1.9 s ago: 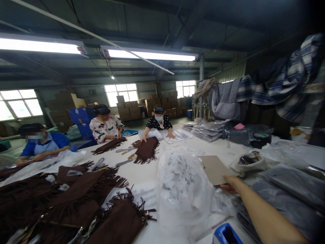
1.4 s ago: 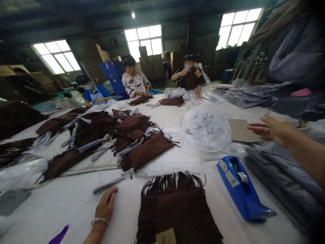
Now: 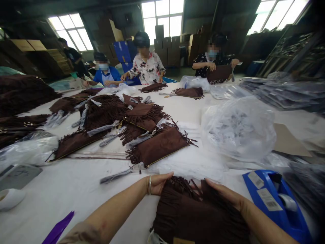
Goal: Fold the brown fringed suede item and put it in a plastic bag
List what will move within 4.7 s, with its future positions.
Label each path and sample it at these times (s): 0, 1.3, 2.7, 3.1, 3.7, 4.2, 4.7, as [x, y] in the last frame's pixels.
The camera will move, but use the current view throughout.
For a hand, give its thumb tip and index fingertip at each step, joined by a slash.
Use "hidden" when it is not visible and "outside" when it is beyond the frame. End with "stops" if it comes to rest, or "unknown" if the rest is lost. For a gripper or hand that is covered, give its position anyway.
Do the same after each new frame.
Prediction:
brown fringed suede pouch with tag: [196, 216] outside [168, 206] stops
translucent plastic bag with barcode: hidden hidden hidden hidden [190, 168] [186, 160] [183, 157]
left hand: [173, 174]/[180, 189] outside/[203, 221] [164, 162]/[165, 152] [174, 160]/[176, 150] [180, 159]/[180, 156] [177, 154]/[175, 154] [179, 146]/[177, 149]
right hand: [205, 180]/[196, 190] [235, 230]/[219, 215] unknown

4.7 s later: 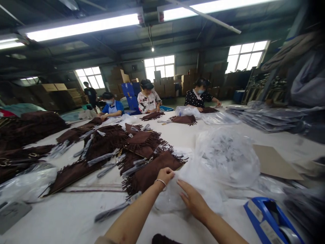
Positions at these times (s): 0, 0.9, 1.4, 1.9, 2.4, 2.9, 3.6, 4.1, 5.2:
translucent plastic bag with barcode: [180, 186] [178, 169] [168, 159] [220, 191] [222, 215] [224, 219] [215, 221] [215, 223] [197, 227]
left hand: [175, 174]/[174, 177] [165, 153]/[167, 155] [158, 138]/[160, 140] [198, 200]/[199, 197] [198, 200]/[199, 195] [195, 190]/[192, 190] [196, 197]/[197, 185] [192, 195]/[198, 185] [174, 180]/[175, 167]
right hand: [183, 193]/[179, 182] [186, 179]/[186, 179] [185, 183]/[185, 173] [203, 214]/[200, 208] [226, 235]/outside unknown

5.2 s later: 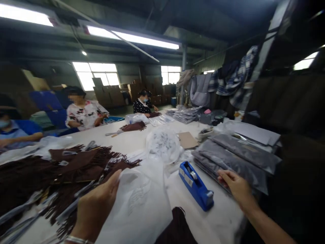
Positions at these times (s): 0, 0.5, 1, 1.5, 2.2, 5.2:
translucent plastic bag with barcode: [140, 203] [145, 193] [160, 191] [152, 202] [161, 199] outside
left hand: [119, 181]/[119, 171] [124, 180]/[124, 172] [138, 178]/[138, 172] [98, 230]/[102, 239] [129, 236]/[130, 224] unknown

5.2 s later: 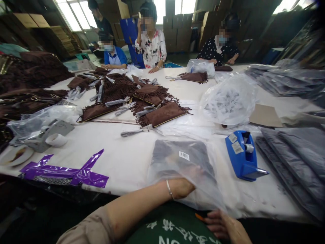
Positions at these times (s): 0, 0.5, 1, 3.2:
brown fringed suede pouch with tag: hidden [182, 166] [184, 155] [184, 155]
translucent plastic bag with barcode: [184, 171] [183, 175] [176, 166] [181, 161]
right hand: [219, 208]/[206, 219] [168, 189]/[164, 177] unknown

